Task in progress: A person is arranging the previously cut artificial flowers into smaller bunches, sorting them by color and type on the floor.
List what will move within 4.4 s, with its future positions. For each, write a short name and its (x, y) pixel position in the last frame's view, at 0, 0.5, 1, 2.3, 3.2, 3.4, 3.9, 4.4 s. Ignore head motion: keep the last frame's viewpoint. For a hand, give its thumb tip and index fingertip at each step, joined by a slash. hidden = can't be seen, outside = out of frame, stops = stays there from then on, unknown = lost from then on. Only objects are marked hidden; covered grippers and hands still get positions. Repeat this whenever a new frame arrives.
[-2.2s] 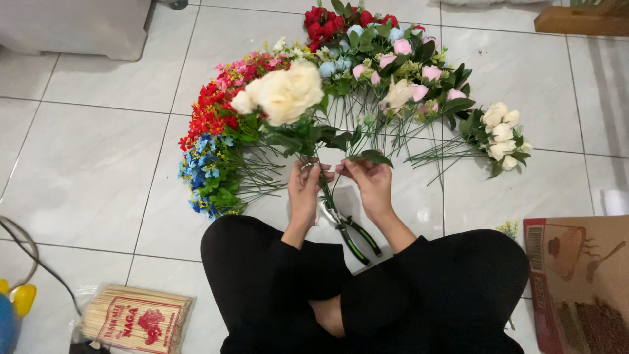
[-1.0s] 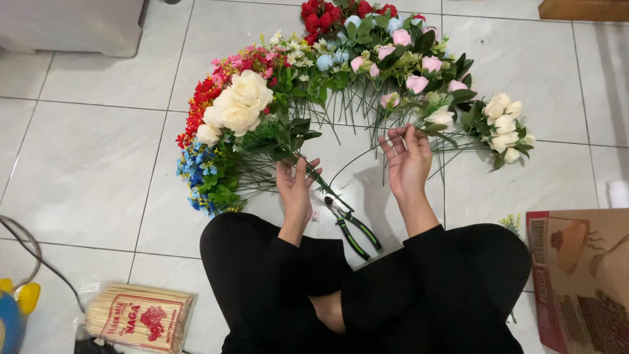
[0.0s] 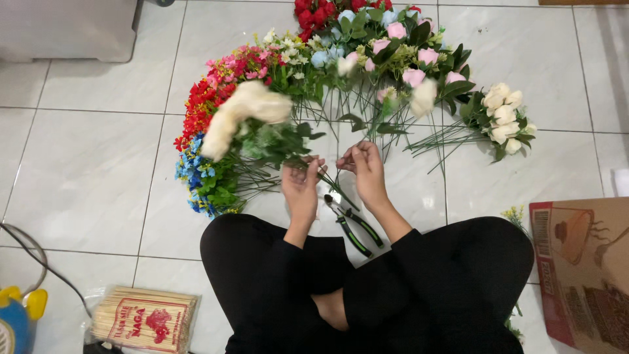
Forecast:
cream artificial rose bouquet: (267, 136) (276, 138) (279, 139) (267, 138) (294, 133) (280, 145) (291, 149) (301, 132)
left hand: (317, 168)/(310, 163) (321, 167)/(313, 166) (323, 171)/(316, 166) (319, 170)/(310, 167) (331, 173)/(329, 172) (343, 177)/(338, 174) (348, 180)/(344, 179) (345, 187)/(324, 179)
right hand: (359, 154)/(356, 154) (393, 136)/(392, 142) (417, 126)/(418, 130) (352, 152)/(353, 150) (364, 148)/(361, 147) (350, 157)/(351, 153) (378, 141)/(373, 139) (354, 152)/(360, 142)

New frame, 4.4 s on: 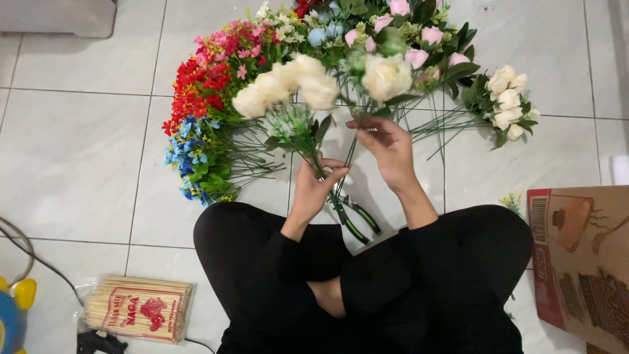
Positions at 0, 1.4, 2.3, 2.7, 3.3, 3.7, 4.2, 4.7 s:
cream artificial rose bouquet: (297, 116) (234, 122) (257, 115) (260, 120) (251, 110) (258, 109) (292, 119) (251, 173)
green and black cutting pliers: (352, 213) (344, 210) (329, 201) (326, 195) (328, 191) (348, 189) (361, 203) (361, 203)
left hand: (343, 174)/(322, 166) (304, 153)/(282, 159) (311, 156)/(310, 150) (315, 158)/(316, 153) (305, 155)/(303, 152) (311, 159)/(306, 158) (339, 176)/(318, 168) (311, 155)/(305, 170)
right hand: (354, 138)/(360, 128) (339, 240)/(361, 211) (335, 228)/(334, 203) (330, 223)/(330, 200) (326, 217)/(329, 201) (351, 214)/(366, 198) (337, 169)/(336, 162) (372, 154)/(366, 157)

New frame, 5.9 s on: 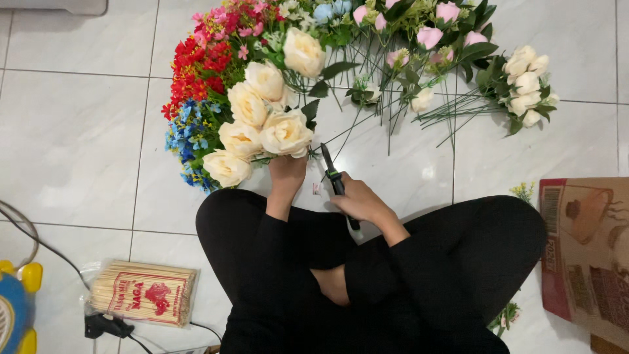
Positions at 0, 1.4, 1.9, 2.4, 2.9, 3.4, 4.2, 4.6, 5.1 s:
cream artificial rose bouquet: (270, 123) (256, 106) (232, 125) (249, 99) (249, 107) (268, 115) (254, 113) (183, 142) (186, 137)
green and black cutting pliers: (335, 181) (347, 189) (347, 189) (346, 188) (333, 182) (327, 185) (329, 180) (347, 205) (348, 204)
small white rosebud stem: (362, 103) (362, 103) (362, 103) (362, 103) (362, 103) (362, 103) (362, 103) (362, 103) (365, 118)
small white rosebud stem: (408, 104) (398, 155) (398, 155) (398, 155) (398, 155) (398, 155) (398, 155) (398, 155) (388, 148)
leafy white rosebud stem: hidden hidden (444, 118) (412, 129) (402, 105) (412, 144) (412, 135) (412, 135) (410, 129)
left hand: (293, 151)/(292, 136) (319, 149)/(301, 154) (311, 137)/(303, 136) (297, 131)/(287, 134) (294, 129)/(278, 130) (308, 143)/(308, 131) (281, 137)/(277, 114) (230, 127)/(227, 117) (232, 126)/(229, 119)
right hand: (334, 208)/(343, 183) (330, 175)/(334, 158) (383, 138)/(382, 143) (364, 213)/(370, 190) (333, 215)/(330, 205) (327, 214)/(328, 204) (328, 205)/(334, 190) (338, 202)/(365, 192) (357, 134)/(371, 151)

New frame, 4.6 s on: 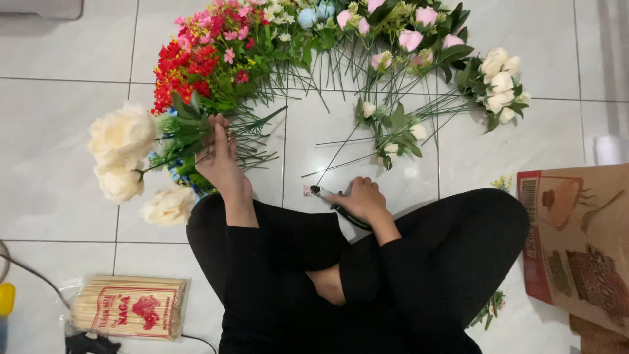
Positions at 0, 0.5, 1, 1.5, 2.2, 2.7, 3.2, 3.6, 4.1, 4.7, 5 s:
cream artificial rose bouquet: (172, 146) (175, 140) (181, 131) (215, 124) (261, 101) (293, 103) (279, 101) (281, 98) (278, 104) (285, 106) (292, 130)
small white rosebud stem: (363, 119) (363, 116) (469, 112) (495, 85) hidden hidden hidden hidden hidden hidden hidden
small white rosebud stem: (383, 152) (377, 146) (468, 130) (502, 103) hidden hidden hidden hidden hidden hidden hidden
leafy white rosebud stem: (398, 133) (396, 128) (489, 112) (500, 89) hidden hidden hidden hidden hidden hidden hidden
left hand: (221, 129)/(217, 119) (222, 129)/(219, 121) (235, 124)/(231, 118) (269, 132)/(258, 126) (299, 134)/(291, 129) (325, 149)/(320, 142) (319, 142)/(319, 140) (317, 139)/(317, 138) (325, 139)/(323, 137) (321, 147)/(313, 141) (328, 162)/(322, 156)
right hand: (330, 202)/(355, 191) (345, 134)/(359, 150) (435, 130)/(430, 127) (456, 108)/(470, 109) (356, 110)/(357, 97) (324, 159)/(329, 151) (348, 141)/(351, 139) (386, 116)/(384, 120) (425, 103)/(420, 110) (317, 149)/(322, 139) (342, 122)/(344, 126)

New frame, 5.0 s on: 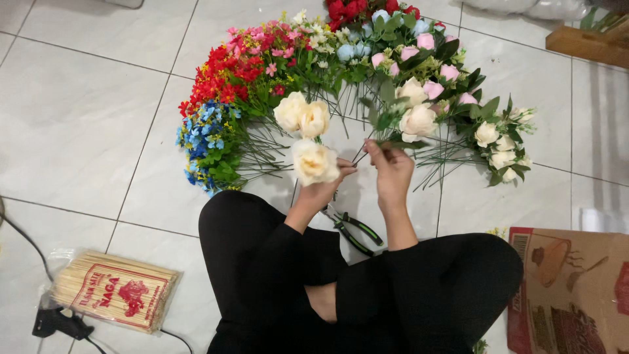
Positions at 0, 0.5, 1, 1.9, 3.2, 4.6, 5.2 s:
cream artificial rose bouquet: (319, 146) (329, 131) (282, 123) (276, 143) (272, 120) (315, 142) (321, 154)
green and black cutting pliers: (347, 227) (347, 227) (347, 227) (347, 227) (337, 216) (337, 211) (336, 204)
leafy cream rose stem: hidden hidden hidden hidden (391, 223) (430, 221) (430, 221)
left hand: (346, 181)/(341, 175) (350, 168)/(341, 160) (328, 153)/(325, 147) (330, 155)/(331, 151) (309, 147)/(300, 141) (340, 167)/(335, 153) (348, 175)/(338, 171)
right hand: (368, 146)/(369, 151) (371, 149)/(377, 136) (356, 157)/(355, 162) (359, 151)/(356, 150) (331, 228)/(332, 218) (330, 229)/(328, 222) (336, 225)/(334, 216)

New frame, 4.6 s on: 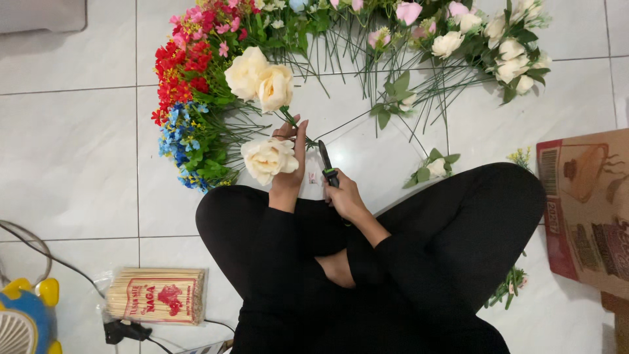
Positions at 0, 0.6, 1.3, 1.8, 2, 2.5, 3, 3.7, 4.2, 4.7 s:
cream artificial rose bouquet: (275, 116) (282, 127) (278, 119) (164, 136) (143, 141) (209, 103) (250, 93) (281, 101) (279, 101) (268, 112)
green and black cutting pliers: (330, 177) (327, 170) (329, 164) (330, 180) (338, 184) stops
leafy cream rose stem: (431, 167) (431, 167) (431, 167) (431, 167) (430, 162) (370, 107) (402, 103) (513, 55) (506, 63) hidden
leafy cream rosebud stem: (391, 102) (389, 103) (396, 105) (396, 105) (396, 105) (380, 91) (401, 95) (510, 43) (501, 45) hidden
left hand: (309, 134)/(301, 121) (317, 141)/(306, 140) (311, 135)/(302, 133) (226, 121)/(221, 125) (211, 123)/(205, 124) (265, 112)/(260, 108) (300, 114)/(297, 108) (325, 126)/(322, 122) (329, 129)/(326, 123) (315, 126)/(308, 129)
right hand: (328, 198)/(325, 191) (329, 193)/(329, 183) (332, 181)/(331, 176) (335, 195)/(344, 174) (396, 145)/(406, 135) (370, 93)/(370, 95) (369, 105)/(365, 109) (474, 86)/(473, 86) (450, 99)/(441, 79) (337, 104)/(336, 101)

